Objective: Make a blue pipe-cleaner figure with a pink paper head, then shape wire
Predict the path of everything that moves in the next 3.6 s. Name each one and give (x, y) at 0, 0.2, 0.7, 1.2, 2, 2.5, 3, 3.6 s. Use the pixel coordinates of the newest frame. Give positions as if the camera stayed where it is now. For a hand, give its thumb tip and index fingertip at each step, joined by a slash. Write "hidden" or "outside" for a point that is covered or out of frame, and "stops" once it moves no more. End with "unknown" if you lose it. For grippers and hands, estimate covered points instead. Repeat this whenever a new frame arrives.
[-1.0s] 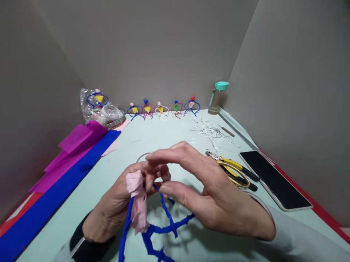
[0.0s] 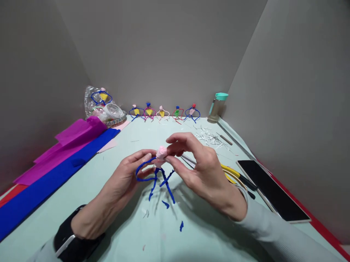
blue pipe-cleaner figure with pink head and pink body: (159, 163) (163, 163) (165, 159) (158, 150) (155, 152) (155, 153) (158, 149) (160, 151)
left hand: (156, 151)/(158, 153) (152, 149)/(155, 154) (162, 159)/(160, 164) (153, 153)/(154, 163) (150, 155)/(153, 163) (153, 156)/(154, 160) (149, 155)/(151, 160) (149, 148)/(150, 151)
right hand: (169, 156)/(166, 145) (169, 156)/(166, 145) (170, 153)/(170, 141) (166, 152)/(167, 155) (166, 159)/(161, 163) (167, 157)/(162, 162) (168, 153)/(162, 154) (170, 149)/(167, 159)

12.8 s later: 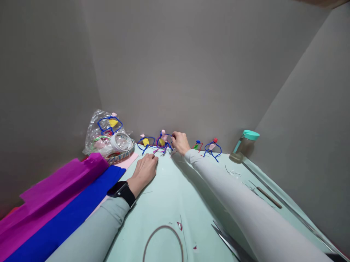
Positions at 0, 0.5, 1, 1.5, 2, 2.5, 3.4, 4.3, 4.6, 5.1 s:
blue pipe-cleaner figure with pink head and pink body: (165, 140) (176, 135) (173, 143) (173, 145) (173, 145) (175, 145) stops
pale pink pipe-cleaner figure with yellow body: (179, 147) (179, 147) (179, 147) (179, 147) (178, 148) (180, 147) (187, 141) (196, 150) stops
right hand: (167, 139)/(170, 136) (176, 136)/(178, 135) (176, 144)/(178, 142) (175, 146)/(177, 143) (176, 145)/(179, 142) (179, 143)/(180, 139) (170, 153)/(171, 147) (180, 146)/(181, 141) (181, 146)/(181, 141) (183, 146)/(184, 141)

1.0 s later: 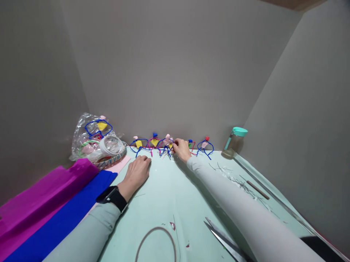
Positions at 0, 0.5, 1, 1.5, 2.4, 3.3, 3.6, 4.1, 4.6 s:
pale pink pipe-cleaner figure with yellow body: (171, 146) (171, 146) (171, 148) (172, 148) (177, 141) (185, 150) stops
right hand: (169, 144)/(171, 142) (168, 146)/(170, 143) (169, 146)/(172, 143) (171, 143)/(173, 139) (163, 153)/(164, 147) (173, 146)/(173, 141) (174, 146)/(174, 141) (176, 146)/(177, 141) (177, 146)/(177, 141)

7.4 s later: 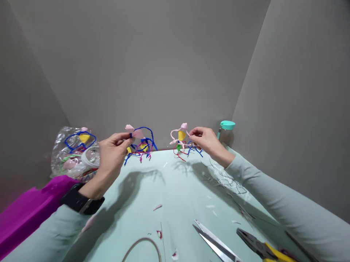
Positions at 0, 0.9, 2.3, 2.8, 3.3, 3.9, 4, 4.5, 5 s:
blue pipe-cleaner figure with pink head and pink body: (139, 135) (161, 146) hidden (162, 146) stops
pale pink pipe-cleaner figure with yellow body: (182, 135) (184, 143) (166, 147) stops
small pink paper scrap: (157, 207) (157, 207) (157, 207) (157, 207) (157, 207) (157, 207) (157, 207) (160, 217) (162, 230)
left hand: (132, 134)/(132, 135) (160, 144)/(158, 140) unknown
right hand: (185, 134)/(187, 137) (185, 143)/(187, 144) (167, 150)/(168, 144) (169, 151)/(170, 145) (177, 142)/(178, 136) (175, 203)/(174, 193) (169, 211)/(168, 199) (156, 220)/(156, 206) (164, 243)/(162, 225)

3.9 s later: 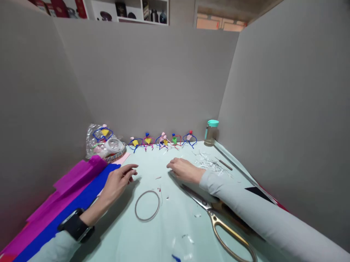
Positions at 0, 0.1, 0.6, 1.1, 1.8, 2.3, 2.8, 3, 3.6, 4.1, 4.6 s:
small pink paper scrap: (159, 178) (159, 178) (160, 182) (161, 186) hidden hidden hidden hidden hidden hidden hidden
left hand: (137, 168)/(137, 167) (134, 175)/(133, 173) (128, 189)/(127, 186) (132, 196)/(131, 192) (135, 197)/(133, 195) (175, 217)/(185, 226) (176, 204)/(175, 193) (158, 193)/(160, 188) (145, 192)/(150, 189) (156, 201)/(156, 214) unknown
right hand: (170, 174)/(170, 169) (166, 179)/(166, 172) (157, 184)/(157, 177) (162, 193)/(161, 185) (197, 173)/(199, 174) (175, 237)/(172, 242) (179, 220)/(169, 216) (215, 194)/(212, 188) (194, 230)/(185, 220) (189, 245)/(185, 258) (170, 219)/(161, 224)

